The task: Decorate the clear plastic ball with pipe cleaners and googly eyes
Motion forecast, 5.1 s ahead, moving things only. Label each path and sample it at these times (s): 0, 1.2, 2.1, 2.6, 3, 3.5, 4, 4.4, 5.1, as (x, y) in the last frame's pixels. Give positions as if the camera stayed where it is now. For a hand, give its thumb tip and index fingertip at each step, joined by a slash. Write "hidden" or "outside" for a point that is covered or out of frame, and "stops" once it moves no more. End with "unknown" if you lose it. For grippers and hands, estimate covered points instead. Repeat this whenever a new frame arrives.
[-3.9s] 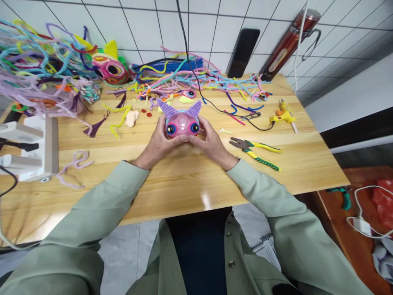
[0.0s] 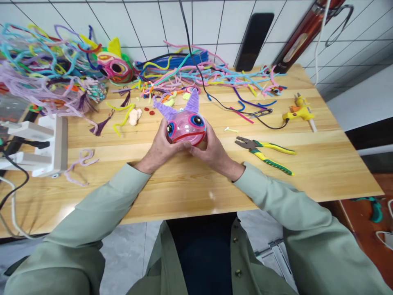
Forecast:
left hand: (192, 144)/(177, 122) (195, 148)/(178, 124) (194, 153)/(178, 122) (186, 138)/(178, 117) unknown
right hand: (184, 149)/(194, 115) (186, 149)/(198, 117) (183, 153)/(198, 117) (185, 151)/(198, 116) (185, 148)/(192, 117) (190, 142)/(197, 114) (191, 140)/(196, 115) stops

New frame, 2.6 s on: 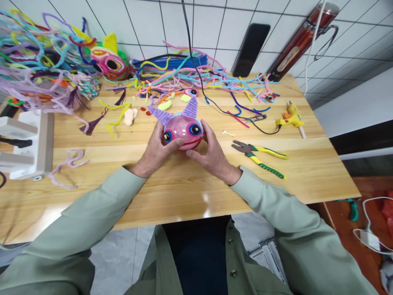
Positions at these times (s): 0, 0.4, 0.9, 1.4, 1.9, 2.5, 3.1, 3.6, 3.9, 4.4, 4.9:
right hand: (183, 154)/(196, 119) (184, 152)/(191, 120) (189, 146)/(196, 117) (189, 143)/(194, 117) (190, 143)/(195, 118) (190, 143)/(195, 119) (190, 142)/(197, 120) (208, 137)/(202, 139) (209, 139)/(204, 146) (212, 136)/(209, 140) (222, 120)/(218, 120)

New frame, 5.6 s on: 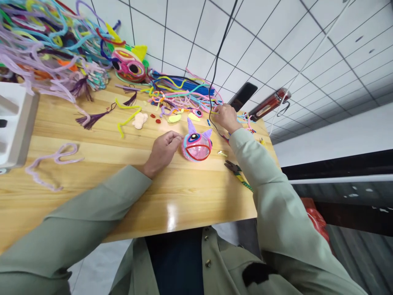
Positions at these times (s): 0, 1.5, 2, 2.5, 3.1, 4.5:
long bright yellow pipe cleaner: hidden hidden hidden hidden (215, 173) (204, 166)
short yellow pipe cleaner piece: hidden (238, 103) (213, 113) stops
left hand: (180, 138)/(183, 140) (182, 138)/(183, 142) (182, 139)/(184, 144) (180, 139)/(181, 140) (204, 175)/(206, 163) (200, 169)/(200, 166)
right hand: (216, 115)/(214, 112) (245, 100)/(245, 104) unknown

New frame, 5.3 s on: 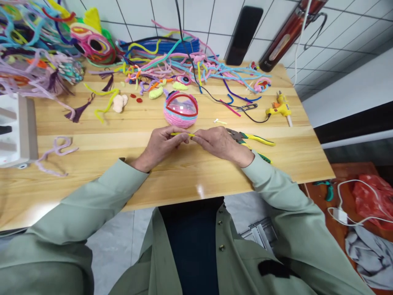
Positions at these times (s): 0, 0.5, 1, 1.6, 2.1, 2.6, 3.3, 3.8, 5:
left hand: (191, 133)/(189, 137) (193, 136)/(189, 139) (188, 133)/(185, 130) (183, 126)/(178, 130) (181, 126)/(174, 130) (190, 136)/(186, 138) (180, 126)/(176, 133) (179, 127)/(175, 131) (183, 125)/(177, 138)
right hand: (191, 137)/(194, 141) (190, 139)/(189, 142) (193, 137)/(195, 147) (191, 139)/(194, 148) (192, 138)/(196, 144) (190, 141)/(194, 147) (195, 141)/(195, 150) (195, 143)/(193, 148) (187, 135)/(192, 139)

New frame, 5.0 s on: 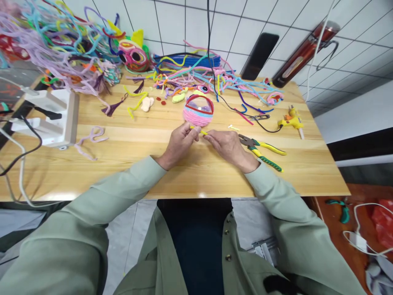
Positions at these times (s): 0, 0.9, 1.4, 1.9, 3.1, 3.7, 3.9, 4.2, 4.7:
long bright yellow pipe cleaner: (202, 133) (205, 137) (198, 142) (196, 143) (202, 148) stops
pale yellow pipe cleaner: hidden hidden hidden hidden (209, 122) (203, 124) (201, 117) (197, 112) (196, 119)
left hand: (203, 127)/(195, 138) (202, 131)/(194, 140) (161, 91)/(158, 98) (163, 95)/(159, 91) (201, 130)/(196, 124) (203, 123)/(200, 122) (213, 126)/(204, 121) (208, 114)/(196, 116) (204, 118)/(192, 122)
right hand: (204, 136)/(207, 142) (200, 142)/(202, 139) (200, 143)/(200, 145) (198, 144)/(200, 147) (209, 131)/(208, 112) (210, 127)/(207, 127) (208, 123)/(207, 124) (205, 118)/(204, 120) (207, 122)/(206, 125)

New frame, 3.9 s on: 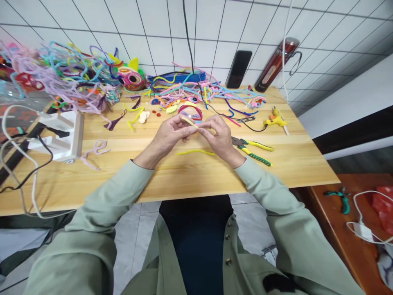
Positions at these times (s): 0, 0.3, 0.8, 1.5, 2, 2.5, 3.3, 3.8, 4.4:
pink decorated plastic ball with eyes and purple horns: (190, 114) (190, 114) (190, 114) (190, 114) (190, 114) (188, 120) (190, 121) (192, 121) (195, 120)
pale yellow pipe cleaner: (190, 122) (187, 118) (186, 124) (187, 126) (195, 113) (190, 115) (192, 118) stops
left hand: (199, 127)/(192, 125) (194, 118)/(186, 122) (192, 122)/(184, 127) (194, 126)/(189, 131) (185, 119)/(173, 111) (195, 127)/(182, 110) (182, 113)/(178, 113) unknown
right hand: (197, 127)/(197, 128) (194, 123)/(194, 125) (196, 125)/(196, 129) (193, 130)/(194, 129) (206, 115)/(204, 117) (198, 114)/(196, 116) (202, 117)/(199, 119) (202, 122)/(203, 120) (204, 124)/(205, 121)

